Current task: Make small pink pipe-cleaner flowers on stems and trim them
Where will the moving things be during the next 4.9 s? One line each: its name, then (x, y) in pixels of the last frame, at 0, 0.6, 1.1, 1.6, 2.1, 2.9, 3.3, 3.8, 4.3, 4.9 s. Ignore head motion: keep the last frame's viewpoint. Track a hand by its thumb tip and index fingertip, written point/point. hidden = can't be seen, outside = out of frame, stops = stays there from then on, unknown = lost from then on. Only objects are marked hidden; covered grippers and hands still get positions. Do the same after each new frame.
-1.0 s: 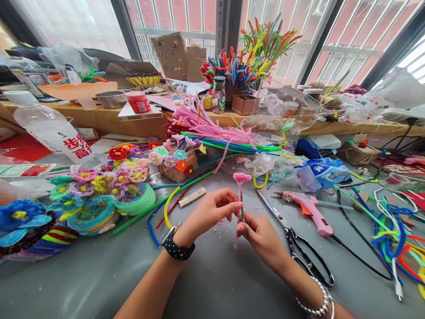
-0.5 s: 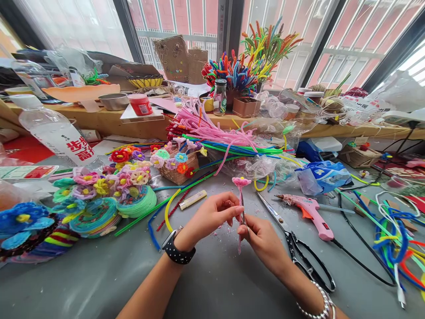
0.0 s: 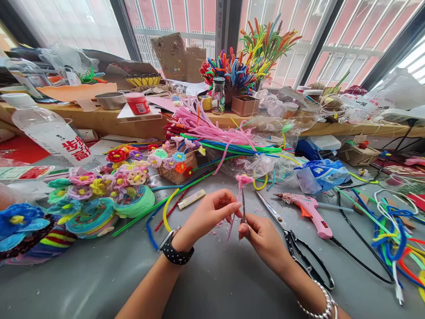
pink pipe-cleaner flower with stem: (240, 192) (240, 192) (238, 191) (237, 191) (244, 188) (240, 187) (241, 187) (243, 188) (246, 190) (234, 179)
left hand: (241, 205)/(237, 210) (243, 206)/(237, 211) (242, 204)/(238, 211) (243, 204)/(236, 211) (242, 209)/(239, 215) (243, 210)/(238, 216) (242, 207)/(240, 216) (242, 208)/(240, 218) (244, 212)/(242, 221) (238, 199)/(238, 208)
right hand: (241, 226)/(242, 239) (235, 227)/(246, 241) (237, 227)/(243, 239) (232, 226)/(247, 240) (237, 222)/(243, 236) (238, 224)/(236, 234) (243, 229)/(238, 240) (241, 228)/(240, 239) (245, 228)/(240, 239) (248, 221)/(239, 237)

